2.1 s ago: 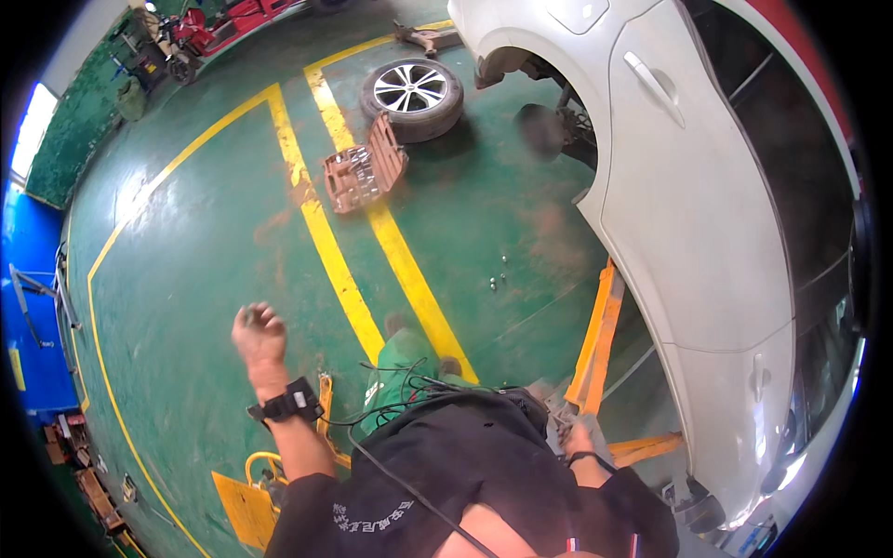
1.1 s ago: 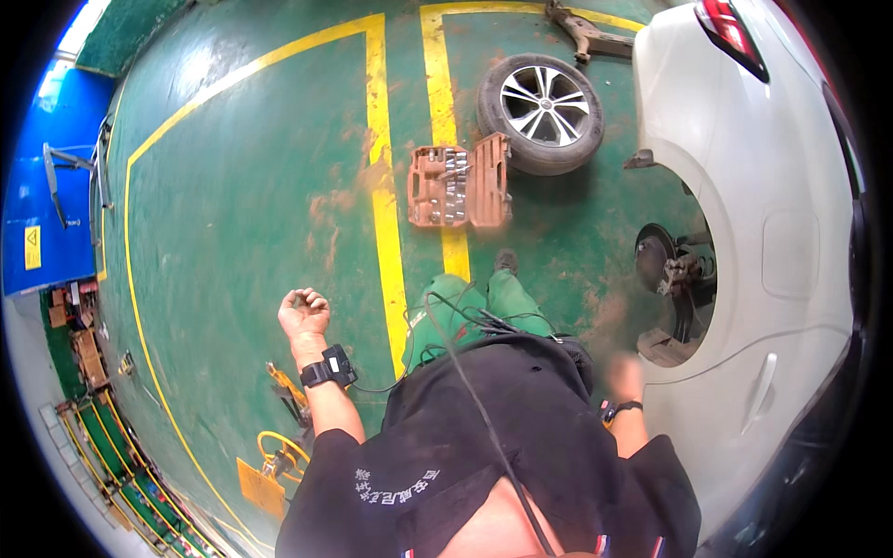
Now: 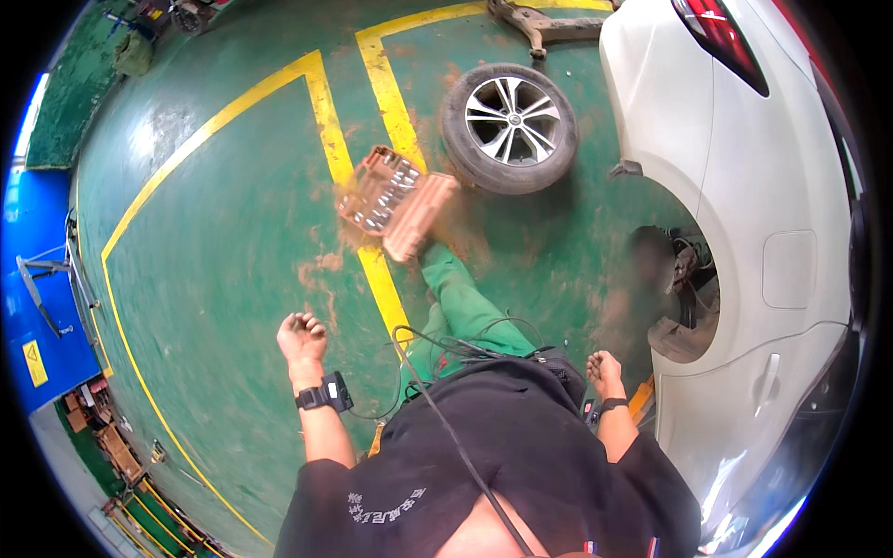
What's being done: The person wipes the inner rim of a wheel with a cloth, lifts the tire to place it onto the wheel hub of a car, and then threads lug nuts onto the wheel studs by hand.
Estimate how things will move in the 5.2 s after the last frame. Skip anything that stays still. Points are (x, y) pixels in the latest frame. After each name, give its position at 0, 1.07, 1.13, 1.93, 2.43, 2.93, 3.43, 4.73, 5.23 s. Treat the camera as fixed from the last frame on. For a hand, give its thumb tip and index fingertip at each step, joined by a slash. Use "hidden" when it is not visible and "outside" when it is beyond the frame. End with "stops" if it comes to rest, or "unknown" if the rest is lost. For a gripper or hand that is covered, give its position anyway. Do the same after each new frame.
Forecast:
left hand: (291, 313)/(297, 316) (340, 74)/(345, 75) (349, 54)/(353, 56) (436, 24)/(437, 27) (432, 27)/(432, 31) (435, 54)/(435, 58) (437, 80)/(437, 83) outside outside
right hand: (599, 352)/(595, 354) (602, 169)/(597, 171) (597, 158)/(592, 160) (483, 131)/(479, 141) (487, 119)/(480, 128) (473, 136)/(473, 145) (446, 152)/(442, 153) (553, 194)/(552, 202) (504, 190)/(502, 197)

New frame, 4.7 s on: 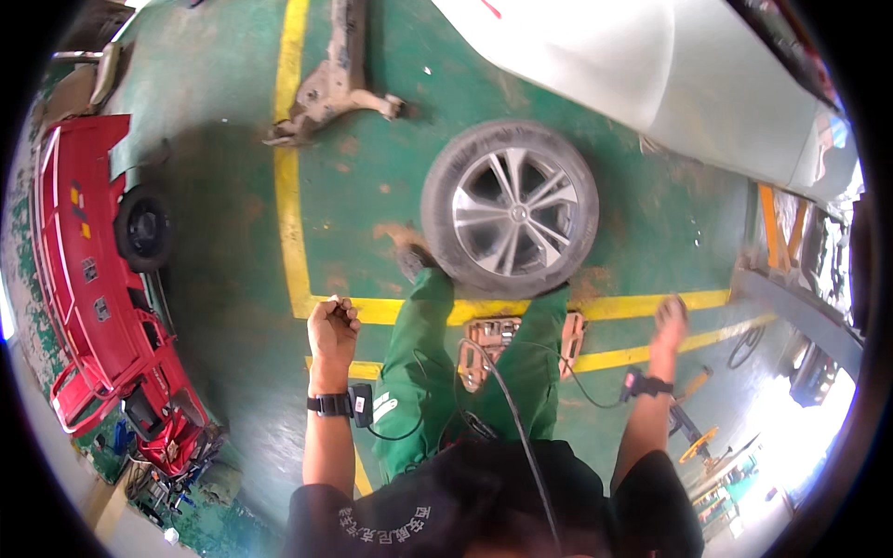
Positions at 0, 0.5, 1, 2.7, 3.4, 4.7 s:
left hand: (335, 300)/(339, 301) (256, 304)/(259, 309) (251, 333)/(252, 336) (138, 293)/(135, 291) (100, 130)/(102, 125) (131, 8)/(130, 9)
right hand: (670, 297)/(668, 292) (665, 382)/(662, 376) (621, 417)/(614, 424) (416, 209)/(413, 220) (290, 115)/(279, 129) outside

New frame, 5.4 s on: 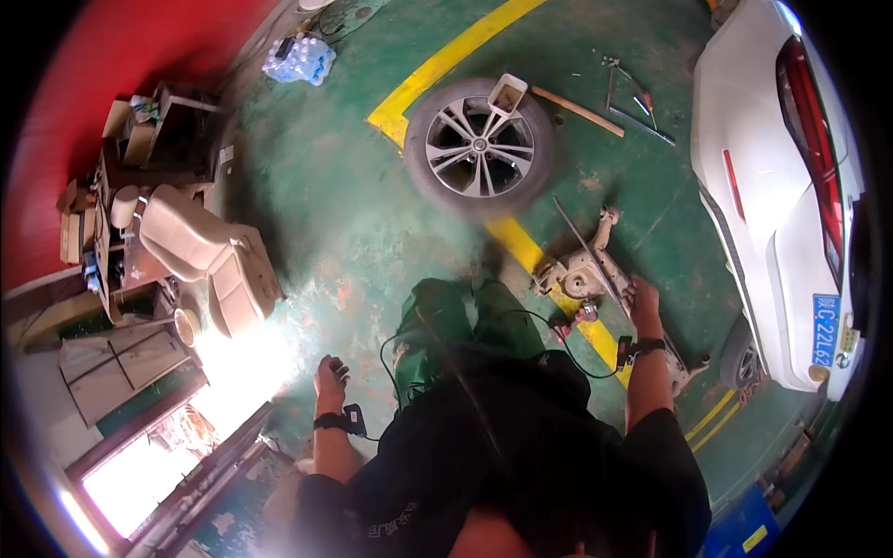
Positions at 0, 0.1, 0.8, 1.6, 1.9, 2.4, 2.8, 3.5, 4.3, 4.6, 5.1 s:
alloy wheel with tire: (479, 148) (479, 148) (479, 148) (479, 148) (479, 148) (479, 148) (484, 159) (451, 117) (447, 36) (469, 15) outside
small white plastic container: (507, 95) (507, 95) (507, 95) (607, 159) (606, 194) (591, 181) stops
left hand: (328, 354)/(338, 359) (324, 336)/(333, 340) (436, 203)/(437, 209) (489, 230)/(488, 236) (493, 233)/(490, 238) (496, 244)/(492, 251) (491, 241)/(486, 248) (462, 209)/(463, 214) (422, 22)/(412, 35) (454, 9)/(431, 6) outside
right hand: (635, 283)/(632, 285) (634, 264)/(630, 267) (521, 131)/(531, 139) (602, 174)/(600, 177) (602, 203)/(598, 204) (524, 177)/(526, 175) (490, 192)/(497, 193) (451, 128)/(457, 138) (481, 25)/(485, 40) outside/(505, 15) outside/(528, 0)

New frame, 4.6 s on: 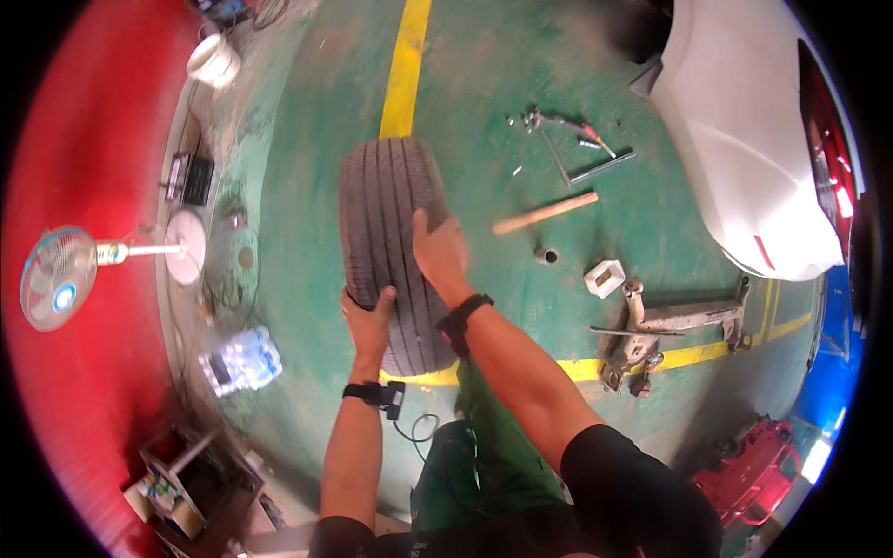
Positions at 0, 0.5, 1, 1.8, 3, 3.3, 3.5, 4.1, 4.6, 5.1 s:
alloy wheel with tire: (399, 254) (392, 168) (419, 82) (494, 1) outside stops
left hand: (395, 290)/(350, 286) (375, 234)/(342, 216) (405, 131)/(361, 96) (467, 12)/outside outside outside outside stops
right hand: (423, 225)/(451, 231) (408, 166)/(455, 175) (415, 137)/(463, 150) (488, 11)/(516, 45) (567, 0)/(563, 7) (591, 9)/(601, 16) (582, 1)/(594, 7) outside stops

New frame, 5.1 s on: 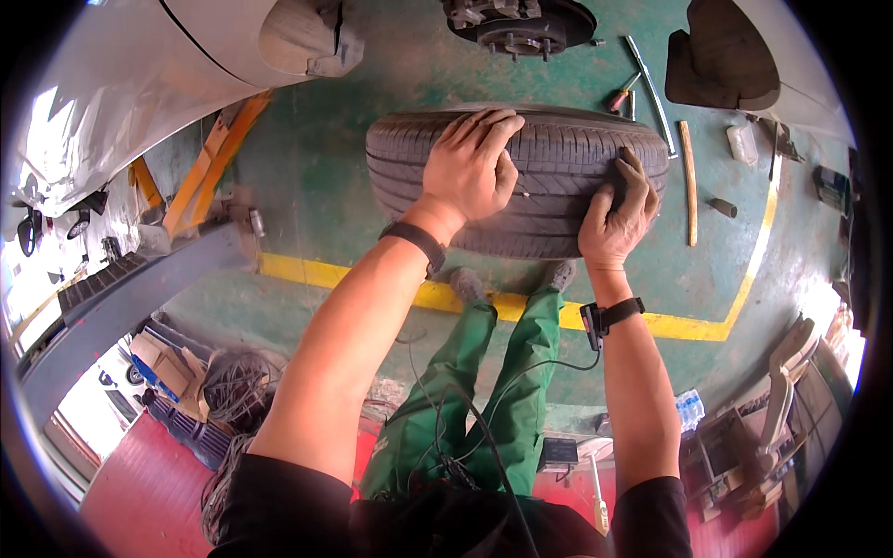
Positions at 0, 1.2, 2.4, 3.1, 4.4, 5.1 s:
alloy wheel with tire: (516, 180) (521, 150) (542, 91) (516, 84) (515, 73) (527, 131)
left hand: (500, 151)/(521, 119) (494, 102)/(510, 80) (472, 49)/(463, 20) (498, 45)/(466, 13) (446, 159)/(455, 150) (439, 154)/(447, 139)
right hand: (613, 191)/(622, 162) (618, 150)/(623, 121) (588, 60)/(598, 41) (587, 174)/(589, 169) (551, 161)/(548, 141) (559, 138)/(562, 107)

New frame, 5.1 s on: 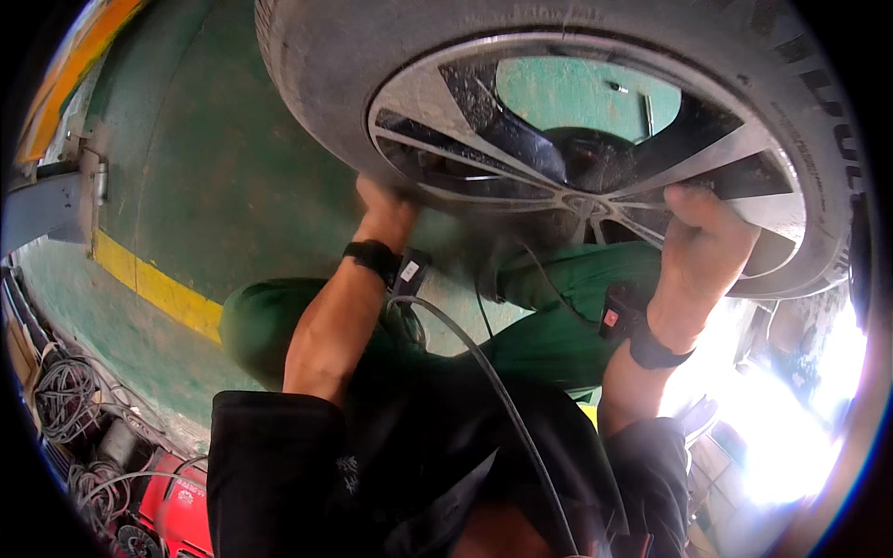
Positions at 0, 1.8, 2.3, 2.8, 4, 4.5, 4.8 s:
alloy wheel with tire: (572, 153) (645, 58) (654, 85) (665, 84) (654, 42) stops
metal lug nuts: hidden hidden hidden hidden (620, 228) (582, 217) (635, 163)
left hand: (372, 150)/(391, 131) (361, 26)/(384, 4) (378, 24)/(373, 2) (379, 7)/outside (567, 125)/(572, 135) (546, 107)/(550, 116) (570, 123)/(575, 131)
right hand: (685, 191)/(711, 144) (750, 94)/(745, 63) (771, 106)/(789, 85) (772, 125)/(784, 103) (620, 227)/(620, 224) (581, 209)/(581, 212) (627, 159)/(624, 153)

